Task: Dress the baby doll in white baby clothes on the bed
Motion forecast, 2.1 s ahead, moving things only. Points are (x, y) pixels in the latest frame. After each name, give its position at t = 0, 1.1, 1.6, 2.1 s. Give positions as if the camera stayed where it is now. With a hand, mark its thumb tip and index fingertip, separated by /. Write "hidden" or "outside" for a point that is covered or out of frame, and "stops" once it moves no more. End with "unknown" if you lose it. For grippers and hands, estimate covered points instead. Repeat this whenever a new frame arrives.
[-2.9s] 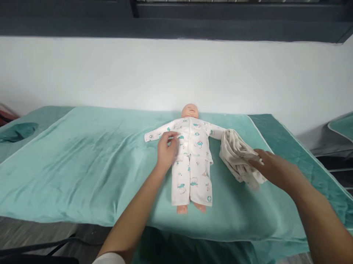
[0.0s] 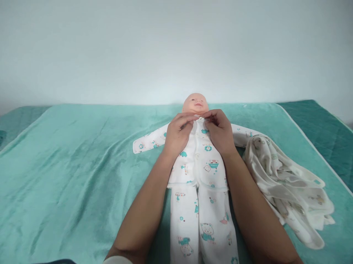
left hand: (191, 122)/(201, 119) (194, 137)/(200, 133) (194, 139)/(200, 133) (196, 139)/(197, 136)
right hand: (208, 124)/(205, 118) (207, 138)/(204, 130) (208, 144)/(199, 139) (208, 145)/(198, 141)

